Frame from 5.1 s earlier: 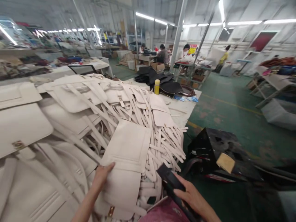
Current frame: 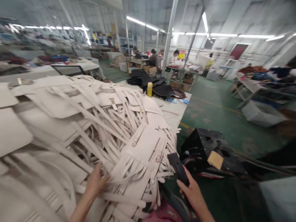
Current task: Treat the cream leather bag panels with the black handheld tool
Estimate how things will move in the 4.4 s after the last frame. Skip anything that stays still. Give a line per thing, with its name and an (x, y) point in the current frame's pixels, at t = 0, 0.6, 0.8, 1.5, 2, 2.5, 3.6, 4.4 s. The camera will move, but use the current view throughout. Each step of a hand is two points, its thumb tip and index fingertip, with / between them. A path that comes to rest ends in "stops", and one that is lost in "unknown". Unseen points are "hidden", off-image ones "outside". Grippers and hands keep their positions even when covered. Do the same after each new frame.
black handheld nozzle tool with hose: (178, 168) (145, 166) (131, 160) (130, 153) (136, 165) (131, 160) (143, 132) (144, 128)
cream leather bag panel with straps: (139, 162) (138, 168) (139, 169) (139, 164) (142, 163) (143, 158) (137, 158) (137, 159)
left hand: (107, 175)/(101, 163) (114, 186)/(115, 176) (115, 188)/(116, 176) (117, 185)/(120, 175) (126, 173)/(131, 157) (127, 173)/(128, 161) (120, 167)/(121, 162) (119, 166)/(120, 164)
right hand: (180, 180)/(183, 165) (151, 175)/(145, 163) (135, 168)/(130, 159) (132, 162)/(131, 150) (140, 175)/(136, 161) (135, 174)/(130, 161) (140, 132)/(140, 131) (142, 129)/(143, 127)

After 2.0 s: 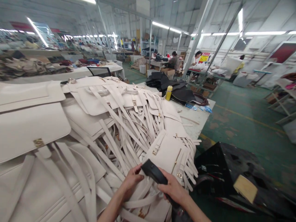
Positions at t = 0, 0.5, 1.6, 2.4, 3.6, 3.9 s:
black handheld nozzle tool with hose: (155, 173) (151, 167) (161, 138) (163, 134) (163, 142) (160, 170)
cream leather bag panel with straps: (160, 173) (161, 166) (153, 164) (153, 166) (152, 172) (158, 171)
left hand: (143, 179)/(148, 163) (145, 180)/(145, 166) (136, 170)/(136, 164) (136, 169)/(137, 166) (135, 165)/(138, 169) (140, 167)/(142, 169)
right hand: (159, 187)/(155, 169) (155, 185)/(150, 169) (159, 137)/(159, 136) (162, 135)/(162, 132) (163, 146)/(163, 143) (163, 180)/(161, 166)

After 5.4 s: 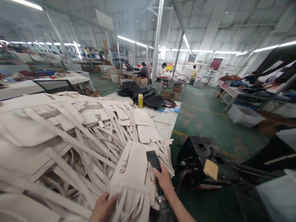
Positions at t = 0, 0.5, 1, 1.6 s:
black handheld nozzle tool with hose: (154, 163) (168, 146) (162, 167) (149, 208)
cream leather bag panel with straps: (134, 179) (132, 177) (129, 175) (132, 181)
right hand: (154, 168)/(155, 161) (166, 154)/(166, 146) unknown

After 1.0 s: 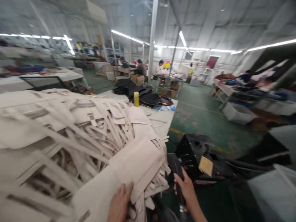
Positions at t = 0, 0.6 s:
black handheld nozzle tool with hose: (155, 167) (141, 209)
cream leather bag panel with straps: (123, 176) (125, 182)
left hand: (119, 200)/(130, 186) (118, 215)/(123, 193)

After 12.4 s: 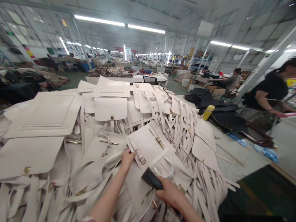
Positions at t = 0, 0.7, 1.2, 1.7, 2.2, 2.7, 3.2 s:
black handheld nozzle tool with hose: (153, 181) (162, 173) (174, 162) (176, 154) (134, 157) (136, 160) (147, 151)
cream leather bag panel with straps: (150, 157) (150, 158) (149, 155) (145, 161) (148, 160) (147, 160) (138, 169)
left hand: (136, 151)/(135, 149) (135, 152)/(135, 151) (136, 153)/(135, 151) (136, 166)/(136, 163) (128, 159)/(128, 151) (128, 160)/(129, 152) (117, 176)/(118, 165)
right hand: (159, 192)/(154, 183) (167, 189)/(164, 171) (175, 172)/(176, 160) (176, 157)/(176, 152) (138, 168)/(132, 155) (142, 172)/(136, 157) (148, 156)/(146, 149)

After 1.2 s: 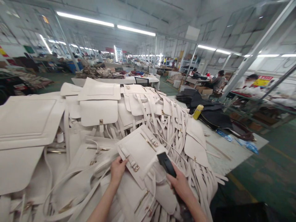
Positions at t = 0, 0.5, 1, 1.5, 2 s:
black handheld nozzle tool with hose: (167, 165) (169, 156) (125, 165) (128, 167) (139, 156)
cream leather bag panel with straps: (142, 160) (138, 167) (140, 166) (140, 166) (130, 176)
left hand: (128, 159)/(127, 158) (128, 173)/(129, 170) (119, 167)/(119, 158) (119, 168)/(120, 159) (107, 188)/(108, 174)
right hand: (168, 175)/(169, 163) (169, 160)/(169, 154) (129, 175)/(123, 162) (134, 179)/(127, 164) (141, 161)/(139, 154)

